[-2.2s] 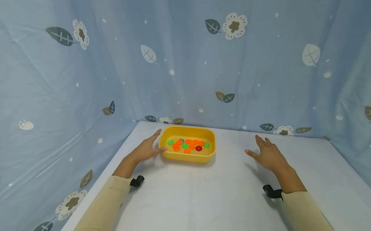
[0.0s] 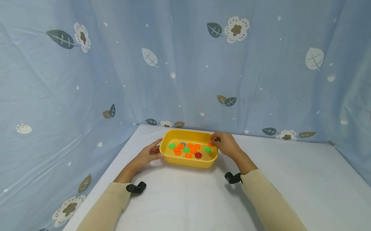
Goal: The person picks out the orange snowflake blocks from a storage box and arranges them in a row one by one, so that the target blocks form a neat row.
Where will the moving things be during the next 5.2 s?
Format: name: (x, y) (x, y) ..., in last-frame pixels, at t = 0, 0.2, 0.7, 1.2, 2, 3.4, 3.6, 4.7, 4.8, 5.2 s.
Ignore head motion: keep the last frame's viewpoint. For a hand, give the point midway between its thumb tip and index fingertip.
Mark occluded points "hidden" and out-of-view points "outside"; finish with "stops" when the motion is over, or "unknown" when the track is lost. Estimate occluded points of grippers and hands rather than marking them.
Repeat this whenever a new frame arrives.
orange snowflake block: (211, 145) (215, 144) (225, 147) (227, 152) stops
orange snowflake block: (188, 156) (188, 156) (188, 156) (188, 156) (188, 156) (188, 156) (188, 155) (198, 148) (203, 146) (215, 145)
right hand: (210, 142) (214, 142) (226, 146) (227, 151) (226, 152) (188, 155) (187, 157) (200, 148) (205, 147) (217, 146)

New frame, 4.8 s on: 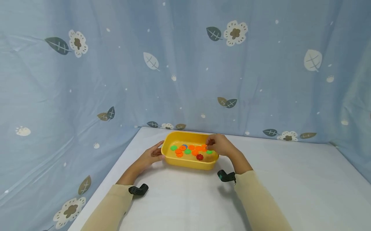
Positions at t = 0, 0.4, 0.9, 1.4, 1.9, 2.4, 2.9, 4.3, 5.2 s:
orange snowflake block: (204, 148) (216, 146) (223, 145) (233, 149) (238, 154) stops
right hand: (206, 148) (218, 147) (226, 145) (237, 150) (242, 155) (242, 157) (241, 156) (197, 145) (193, 155)

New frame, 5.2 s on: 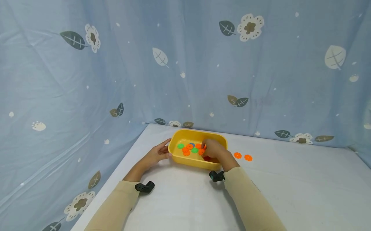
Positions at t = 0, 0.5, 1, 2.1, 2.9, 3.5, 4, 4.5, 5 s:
orange snowflake block: (202, 152) (202, 148) (214, 144) (246, 150) (260, 158) stops
right hand: (201, 154) (201, 150) (213, 146) (246, 151) (261, 160) (261, 161) (255, 155) (232, 145) (214, 144)

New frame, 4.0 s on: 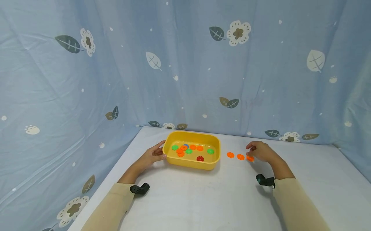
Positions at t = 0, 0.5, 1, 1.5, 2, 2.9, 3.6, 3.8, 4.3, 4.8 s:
orange snowflake block: (200, 148) (200, 148) (200, 148) (200, 148) (197, 150) (197, 151) (206, 142) (212, 140) (226, 141) (239, 146)
right hand: (247, 154) (225, 145) (207, 144) (198, 149) (197, 152) (197, 153) (206, 144) (212, 142) (227, 143) (241, 149)

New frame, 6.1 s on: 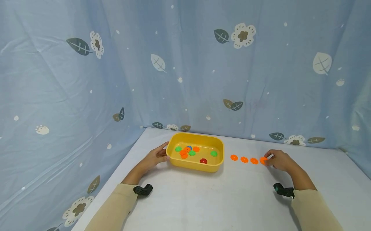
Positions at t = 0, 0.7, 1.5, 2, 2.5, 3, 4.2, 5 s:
orange snowflake block: (197, 149) (197, 149) (197, 149) (197, 149) (197, 149) (198, 152) (204, 147) (226, 144)
right hand: (266, 162) (267, 164) (237, 148) (207, 146) (198, 152) (198, 156) (204, 148) (227, 145)

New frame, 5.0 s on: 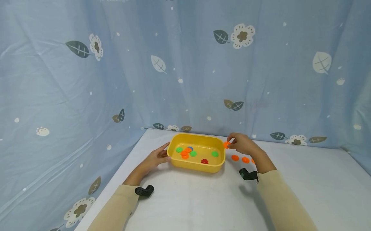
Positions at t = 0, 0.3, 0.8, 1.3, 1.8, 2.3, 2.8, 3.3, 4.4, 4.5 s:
orange snowflake block: (227, 145) (235, 147) (248, 151) (262, 157) (274, 161) (276, 164) stops
right hand: (227, 146) (235, 148) (250, 153) (264, 158) (276, 162) (278, 164) (279, 165) (262, 158) (211, 154) (209, 156)

